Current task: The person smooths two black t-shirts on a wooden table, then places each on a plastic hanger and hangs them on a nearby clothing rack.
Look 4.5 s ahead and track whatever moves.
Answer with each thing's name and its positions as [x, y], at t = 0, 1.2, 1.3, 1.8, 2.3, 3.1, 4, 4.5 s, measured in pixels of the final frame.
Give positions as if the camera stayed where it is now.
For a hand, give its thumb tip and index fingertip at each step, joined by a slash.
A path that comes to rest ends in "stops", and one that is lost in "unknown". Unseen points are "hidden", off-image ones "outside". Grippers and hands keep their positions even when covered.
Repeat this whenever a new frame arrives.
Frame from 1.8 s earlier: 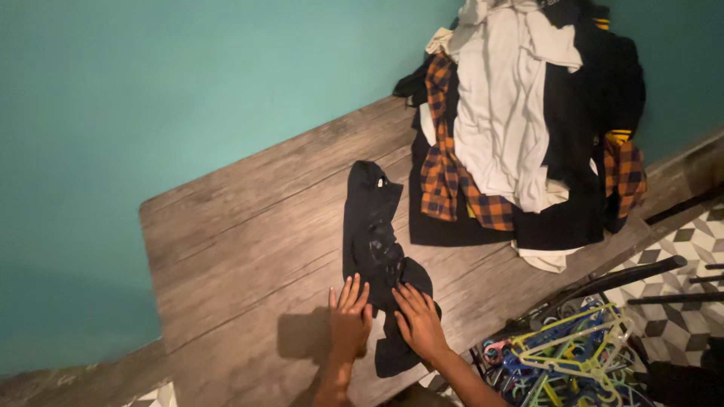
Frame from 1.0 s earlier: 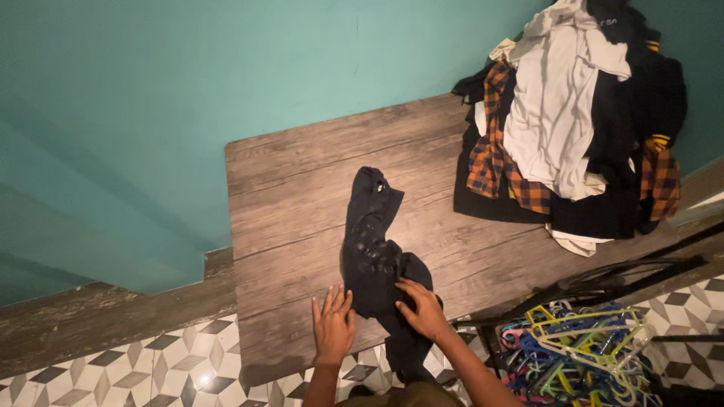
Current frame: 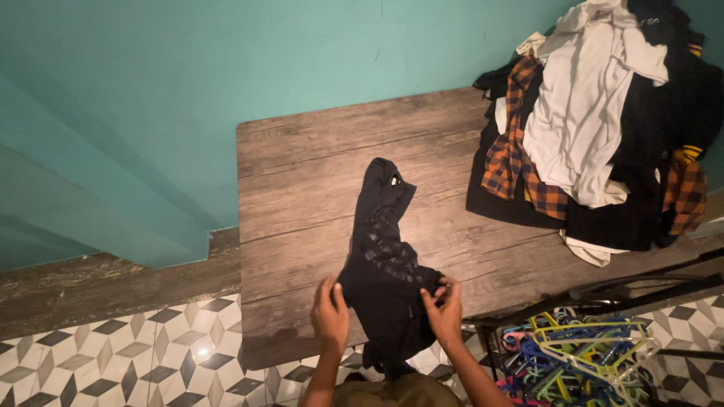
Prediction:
black AC Milan t-shirt: [384, 266] [385, 263] [384, 266] [382, 271] [382, 274] [365, 281] [356, 279] [383, 287]
left hand: [339, 285]/[332, 276] [366, 302]/[353, 300] [352, 298]/[342, 294] [346, 307]/[338, 300] [372, 311]/[372, 278] [317, 279]/[329, 239] [225, 276]/[234, 241] [288, 297]/[268, 270]
right hand: [423, 292]/[440, 280] [434, 292]/[430, 294] [442, 292]/[435, 291] [414, 303]/[414, 296] [407, 296]/[399, 290] [400, 293]/[378, 305] [483, 253]/[466, 247] [467, 291]/[481, 265]

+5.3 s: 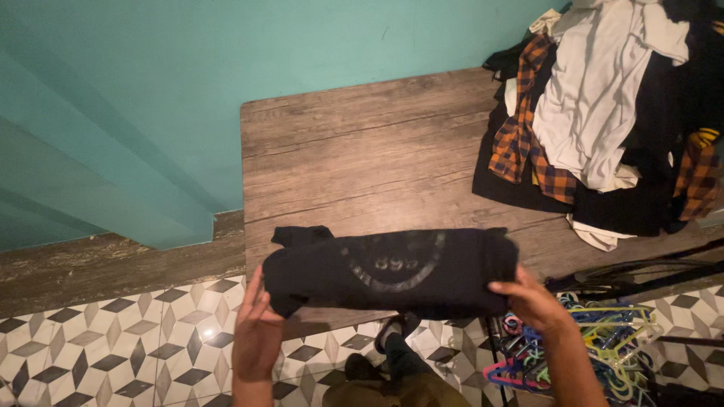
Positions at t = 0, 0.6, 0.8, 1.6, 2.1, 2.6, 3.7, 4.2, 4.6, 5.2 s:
black AC Milan t-shirt: [391, 271] [395, 292] [409, 279] [412, 228] [383, 53] [375, 186] [378, 214] [376, 221] [370, 226] [369, 222]
left hand: [269, 295]/[266, 264] [293, 301]/[299, 278] [276, 301]/[281, 270] [232, 214]/[233, 180] [240, 57]/[227, 12] [301, 235]/[287, 226] [308, 298]/[292, 292] [302, 319]/[288, 307] [309, 315]/[290, 293] [344, 308]/[323, 282]
right hand: [492, 283]/[491, 259] [495, 282]/[495, 293] [553, 253]/[536, 259] [596, 156]/[578, 153] [533, 41]/[520, 11] [453, 209]/[467, 196] [493, 256]/[495, 256] [472, 277]/[481, 271] [463, 284]/[479, 263] [417, 294]/[424, 264]

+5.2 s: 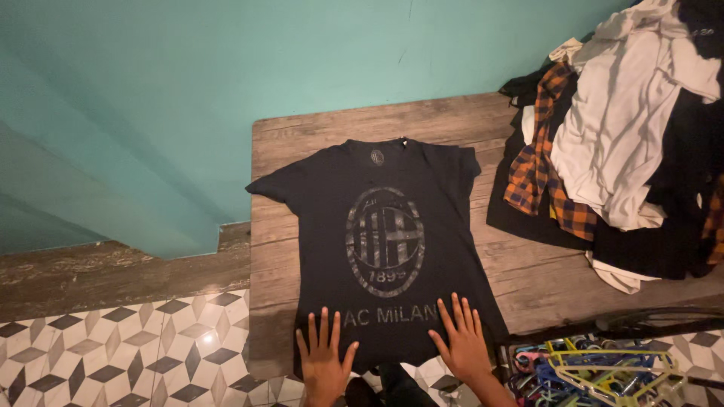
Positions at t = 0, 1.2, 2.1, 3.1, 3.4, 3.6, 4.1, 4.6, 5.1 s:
left hand: [355, 342]/[335, 312] [362, 204]/[346, 184] [361, 180]/[347, 158] [432, 179]/[425, 157] [409, 174]/[405, 153] [373, 171]/[363, 152] [372, 174]/[356, 154] [305, 198]/[284, 192] [294, 187]/[284, 189]
right hand: [432, 332]/[441, 299] [405, 199]/[412, 179] [447, 151]/[452, 140] [494, 158]/[506, 147] [418, 166]/[423, 147] [405, 163]/[413, 142] [400, 168]/[408, 143] [367, 199]/[373, 178] [340, 246]/[342, 221]

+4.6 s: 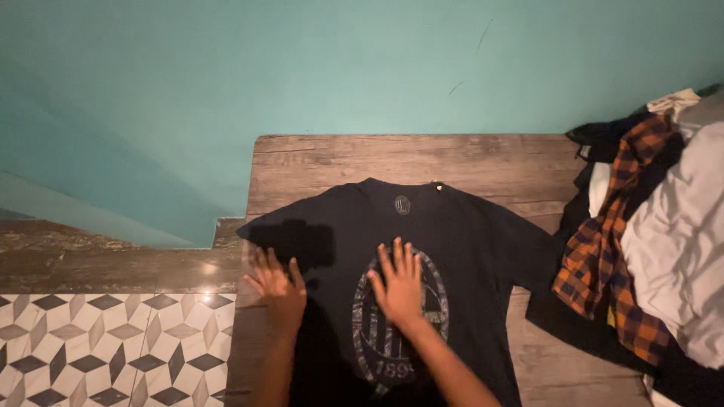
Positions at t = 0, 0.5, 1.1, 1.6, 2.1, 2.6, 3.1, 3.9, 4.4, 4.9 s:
left hand: [294, 259]/[268, 248] [284, 236]/[272, 237] [244, 231]/[226, 230] [246, 231]/[240, 233] [251, 229]/[240, 220] [245, 226]/[239, 224] [241, 226]/[234, 221] [303, 288]/[288, 251] outside/[356, 363] outside/[346, 393]
right hand: [371, 273]/[383, 245] [328, 336]/[335, 302] [324, 332]/[330, 299] [324, 335]/[329, 301] [307, 321]/[314, 303] [244, 282]/[246, 264] [249, 285]/[245, 270] [351, 317]/[373, 292] [382, 371]/[403, 343] outside

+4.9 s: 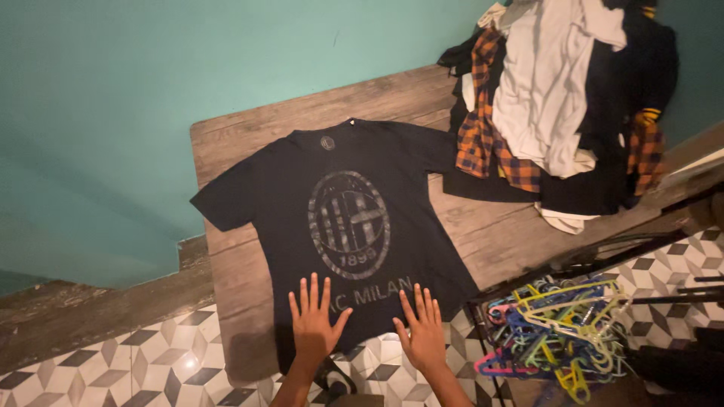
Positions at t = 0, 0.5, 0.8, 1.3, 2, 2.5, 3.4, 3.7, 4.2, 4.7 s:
white plastic hanger: [583, 320] [583, 320] [583, 320] [583, 320] [583, 320] [583, 320] [598, 384] [598, 389] [625, 386] [625, 375]
left hand: [348, 308]/[326, 278] [362, 378]/[337, 337] [416, 401]/[401, 360] [490, 403]/[496, 362] [526, 406]/[546, 377] outside/[578, 381] [557, 371]/[577, 350] [563, 368]/[583, 351] [614, 397]/[622, 358] [614, 381]/[621, 375]
right hand: [395, 319]/[403, 290] [434, 370]/[442, 345] [468, 385]/[479, 365] [520, 405]/[540, 385] outside outside outside outside outside [721, 380]/[712, 363]

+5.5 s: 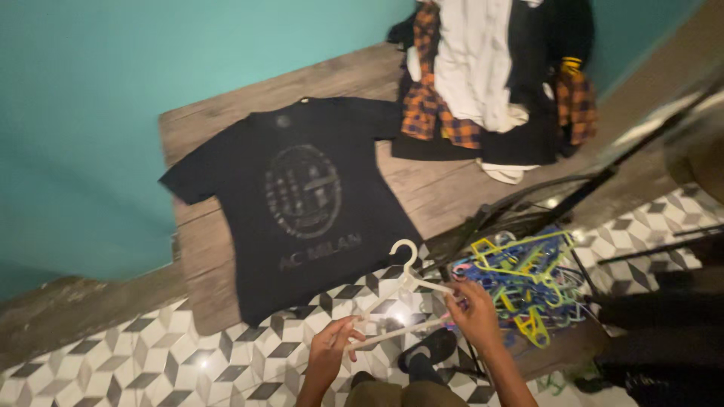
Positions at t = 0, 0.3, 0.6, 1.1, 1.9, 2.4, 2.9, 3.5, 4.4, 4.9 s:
black AC Milan t-shirt: [305, 203] [305, 203] [305, 203] [305, 203] [314, 207] [310, 220] [312, 219] [313, 185] [315, 198] [323, 227]
white plastic hanger: [402, 305] [345, 327] [334, 310] [325, 226] [328, 231] [323, 255] [321, 225] [307, 147] [302, 174] [309, 208]
left hand: [348, 325]/[359, 319] [298, 350]/[308, 343] [289, 331]/[293, 329] [284, 264]/[276, 262] [286, 272]/[283, 270] [284, 292]/[281, 291] [278, 265]/[273, 263] [270, 185]/[267, 183] [271, 218]/[265, 223] [287, 244]/[268, 246]
right hand: [446, 297]/[449, 285] [397, 326]/[400, 291] [388, 319]/[388, 274] [373, 239]/[377, 211] [371, 239]/[376, 212] [373, 264]/[377, 232] [366, 231]/[372, 203] [347, 166]/[356, 144] [345, 186]/[356, 163] [356, 219]/[366, 194]

